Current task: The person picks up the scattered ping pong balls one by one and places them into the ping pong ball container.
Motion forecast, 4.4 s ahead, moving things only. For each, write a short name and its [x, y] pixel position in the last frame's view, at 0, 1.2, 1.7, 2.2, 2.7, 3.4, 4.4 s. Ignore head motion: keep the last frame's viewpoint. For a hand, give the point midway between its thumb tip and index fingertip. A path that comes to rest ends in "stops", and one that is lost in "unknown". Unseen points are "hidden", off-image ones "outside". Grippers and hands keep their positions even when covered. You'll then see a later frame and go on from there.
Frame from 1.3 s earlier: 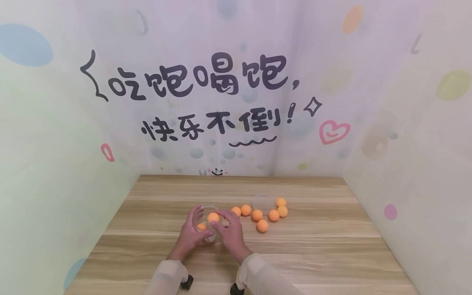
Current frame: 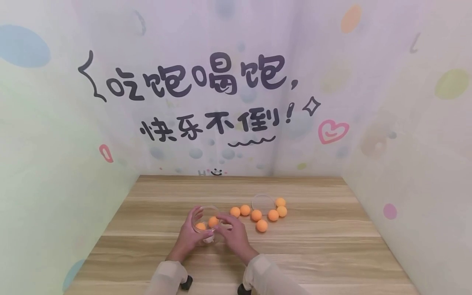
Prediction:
right hand: [215, 221] [224, 230] [227, 235] [230, 234] [235, 230] [242, 225] [248, 222]

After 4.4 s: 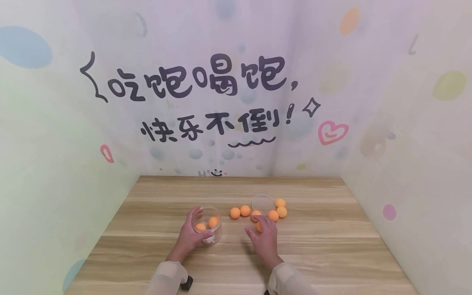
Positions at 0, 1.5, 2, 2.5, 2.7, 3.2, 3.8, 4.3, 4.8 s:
orange ping pong ball: [260, 227] [257, 230] [256, 230] [254, 231] [252, 230] [248, 226] [239, 220] [232, 218] [225, 217]
right hand: [248, 223] [249, 227] [249, 228] [249, 229] [247, 228] [243, 225] [237, 218] [230, 216] [223, 215]

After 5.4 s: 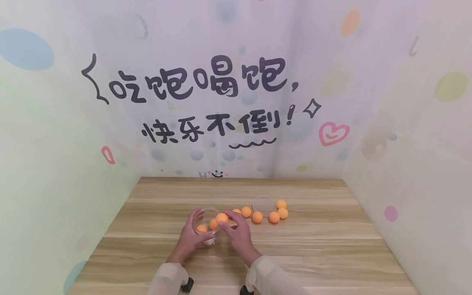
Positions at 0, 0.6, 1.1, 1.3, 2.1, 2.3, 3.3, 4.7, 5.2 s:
orange ping pong ball: [222, 219] [218, 220] [215, 220] [214, 221] [216, 235] stops
right hand: [220, 216] [216, 217] [213, 217] [213, 219] [213, 221] [215, 221] [221, 223] [231, 226] [236, 225]

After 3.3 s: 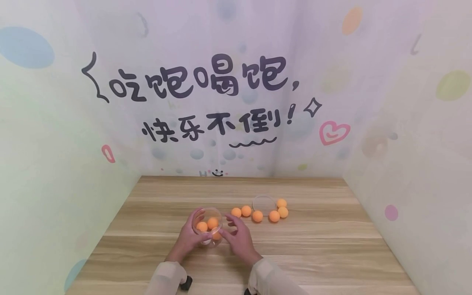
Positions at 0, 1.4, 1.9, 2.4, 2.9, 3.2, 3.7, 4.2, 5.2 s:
right hand: [221, 222] [231, 225] [236, 224] [240, 221] [242, 219] [243, 219] [244, 218] [245, 219] [246, 223]

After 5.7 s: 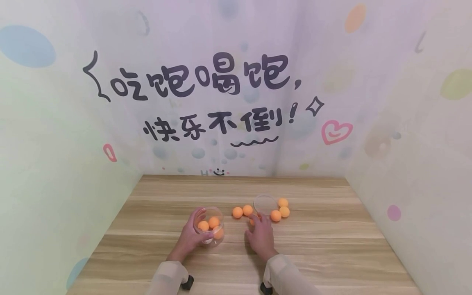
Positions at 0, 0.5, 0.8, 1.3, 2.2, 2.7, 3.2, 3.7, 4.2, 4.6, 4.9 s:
orange ping pong ball: [254, 220] [251, 225] [251, 225] [250, 225] [239, 224] [232, 221] [228, 219] [224, 217] [217, 218] [202, 226] [202, 226]
right hand: [247, 224] [247, 225] [246, 224] [244, 223] [235, 221] [229, 219] [225, 217] [222, 215] [215, 216] [217, 220] [219, 220]

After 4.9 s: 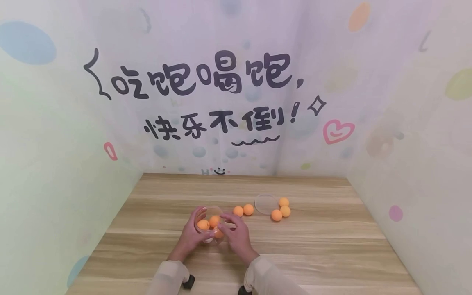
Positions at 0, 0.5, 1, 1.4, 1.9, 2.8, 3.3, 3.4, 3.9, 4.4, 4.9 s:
orange ping pong ball: [238, 211] [238, 211] [238, 211] [238, 211] [238, 211] [236, 212] [234, 216] [235, 217] [237, 223] stops
right hand: [220, 220] [224, 220] [228, 222] [229, 219] [229, 216] [228, 217] [229, 221] [229, 221] [232, 224] [236, 224] [236, 223]

